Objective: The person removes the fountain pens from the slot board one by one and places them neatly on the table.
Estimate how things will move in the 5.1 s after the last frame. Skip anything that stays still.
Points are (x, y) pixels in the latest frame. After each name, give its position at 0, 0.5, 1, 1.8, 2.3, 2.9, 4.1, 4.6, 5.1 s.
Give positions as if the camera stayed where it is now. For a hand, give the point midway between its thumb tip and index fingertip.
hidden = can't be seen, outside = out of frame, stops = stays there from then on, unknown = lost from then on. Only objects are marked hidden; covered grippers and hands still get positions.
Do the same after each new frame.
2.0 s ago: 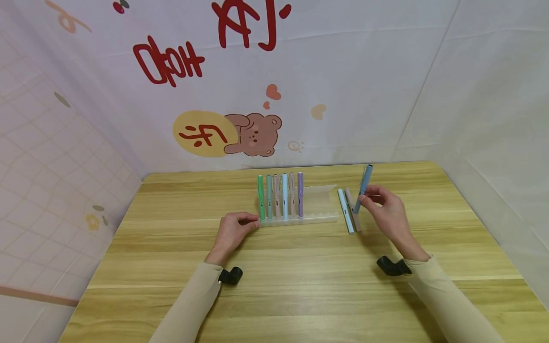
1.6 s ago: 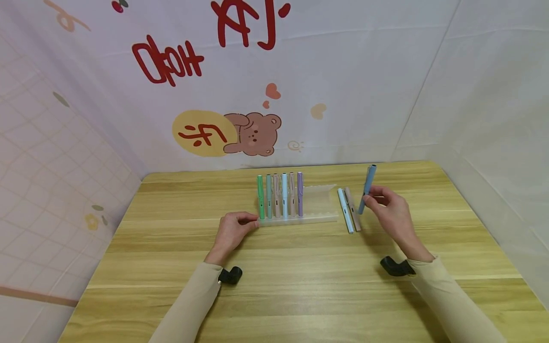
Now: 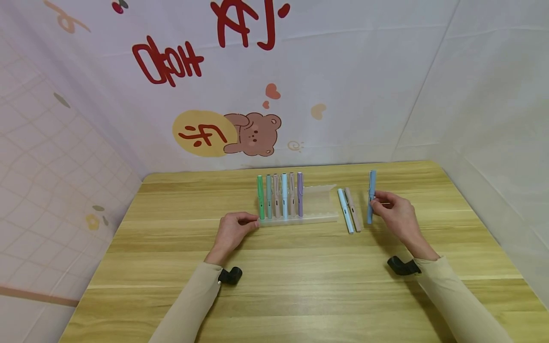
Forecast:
dark blue fountain pen: (371, 197) (370, 198) (367, 198) (362, 205) stops
right hand: (375, 198) (374, 199) (371, 200) (364, 205) (363, 208) (363, 211) (362, 211) (367, 203) (355, 195)

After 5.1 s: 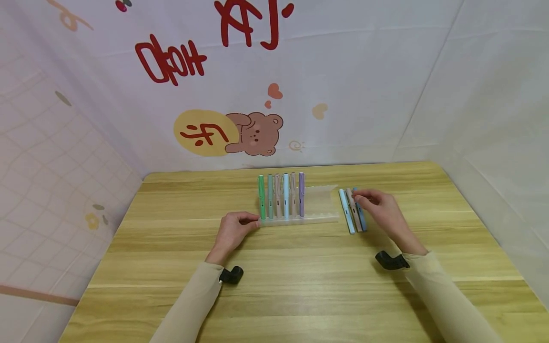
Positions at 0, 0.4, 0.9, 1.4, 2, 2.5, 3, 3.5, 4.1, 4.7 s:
purple fountain pen: (302, 194) (302, 194) (302, 194) (302, 194) (302, 194) (302, 194) (302, 194) (306, 191) (313, 192) (329, 190)
right hand: (356, 196) (342, 196) (326, 200) (315, 200) (306, 202) (303, 202) (303, 202) (306, 197) (313, 198) (330, 197)

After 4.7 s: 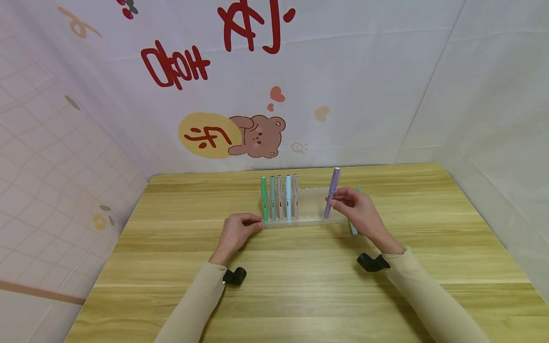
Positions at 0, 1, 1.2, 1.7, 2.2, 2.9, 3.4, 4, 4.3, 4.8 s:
purple fountain pen: (331, 192) (364, 190) (366, 191) (372, 192) (378, 192) (379, 197) (380, 200) (377, 200) (376, 202) (374, 206)
right hand: (331, 199) (363, 197) (367, 198) (373, 199) (380, 200) (382, 204) (382, 205) (379, 206) (378, 208) (376, 211)

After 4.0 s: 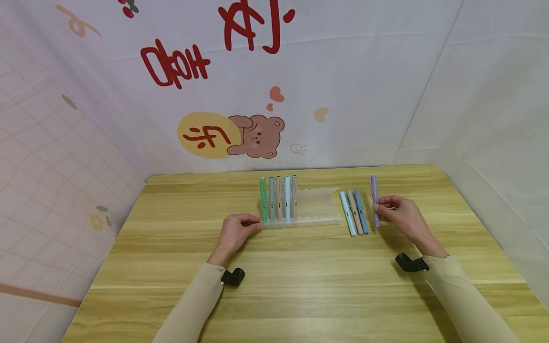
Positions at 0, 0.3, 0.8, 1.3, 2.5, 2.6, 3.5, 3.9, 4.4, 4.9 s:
right hand: (378, 206) (376, 208) (374, 212) (372, 213) (371, 216) (371, 216) (371, 216) (371, 216) (378, 207) (361, 203)

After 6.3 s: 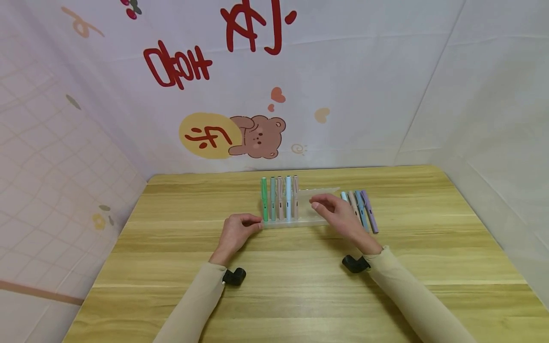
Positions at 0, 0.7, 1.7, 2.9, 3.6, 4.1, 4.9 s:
pale pink fountain pen: (296, 198) (296, 198) (296, 197) (299, 195) (301, 192) (306, 192) (317, 190)
right hand: (312, 203) (301, 203) (296, 204) (299, 201) (302, 197) (306, 198) (318, 197)

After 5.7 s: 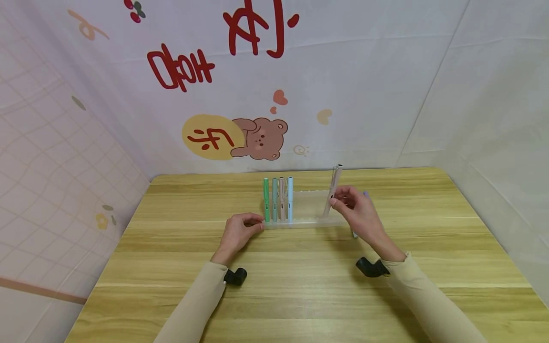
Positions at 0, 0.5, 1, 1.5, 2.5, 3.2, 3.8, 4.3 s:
pale pink fountain pen: (333, 191) (344, 189) (357, 188) (369, 186) (389, 190) (393, 195) (389, 201) (385, 206)
right hand: (332, 198) (345, 196) (358, 195) (369, 194) (389, 197) (396, 201) (392, 205) (388, 209)

